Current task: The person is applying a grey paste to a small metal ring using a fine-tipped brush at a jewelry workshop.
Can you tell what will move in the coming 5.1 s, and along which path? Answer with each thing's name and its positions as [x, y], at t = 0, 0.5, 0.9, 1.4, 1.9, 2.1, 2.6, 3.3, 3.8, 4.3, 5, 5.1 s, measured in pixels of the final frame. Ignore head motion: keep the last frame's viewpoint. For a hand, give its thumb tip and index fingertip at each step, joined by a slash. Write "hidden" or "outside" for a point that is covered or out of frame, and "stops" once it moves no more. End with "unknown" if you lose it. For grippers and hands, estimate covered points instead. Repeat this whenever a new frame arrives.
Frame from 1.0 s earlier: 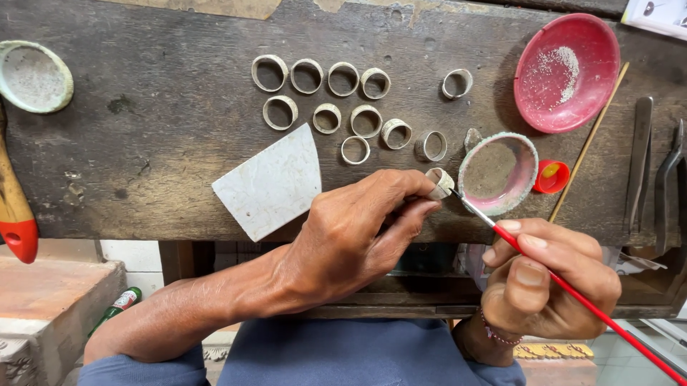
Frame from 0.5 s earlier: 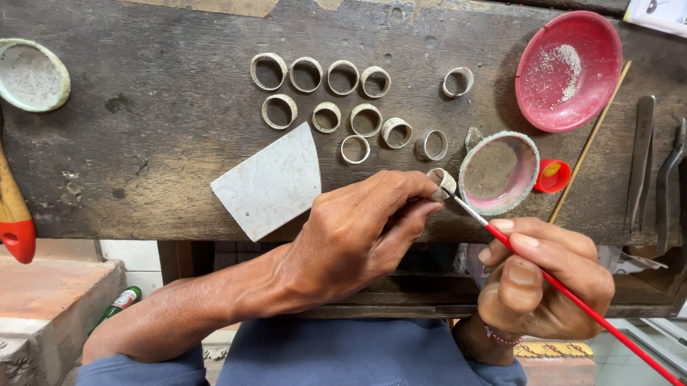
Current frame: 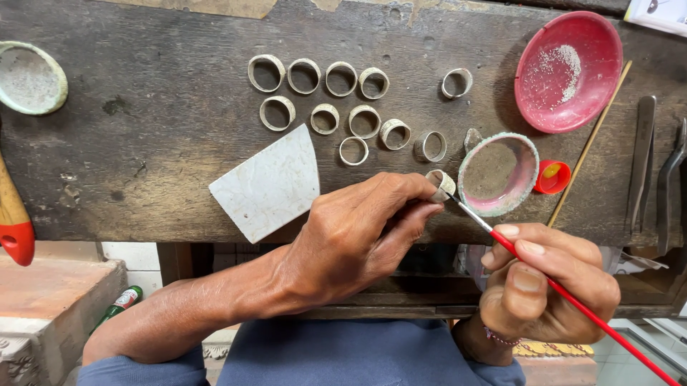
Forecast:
red fine-tipped paintbrush: [562, 292] [561, 288] [597, 275] [592, 252] [587, 249] [591, 250] [569, 282] [565, 283] [559, 279] stops
right hand: [532, 261]/[534, 257] [529, 258]/[529, 253] [573, 247]/[569, 241] [556, 216]/[554, 206] [551, 213]/[551, 204] [570, 229]/[567, 224] [537, 250]/[540, 247] stops

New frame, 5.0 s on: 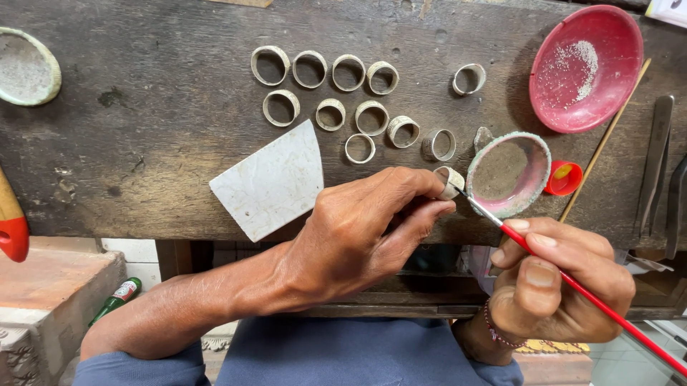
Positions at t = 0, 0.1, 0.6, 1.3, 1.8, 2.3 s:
red fine-tipped paintbrush: [572, 283] [573, 284] [591, 286] [601, 252] [599, 277] [583, 293]
right hand: [544, 255]/[544, 248] [544, 255]/[546, 249] [565, 256]/[566, 250] [562, 218]/[564, 210] [574, 251]/[568, 239] [550, 258]/[552, 249]

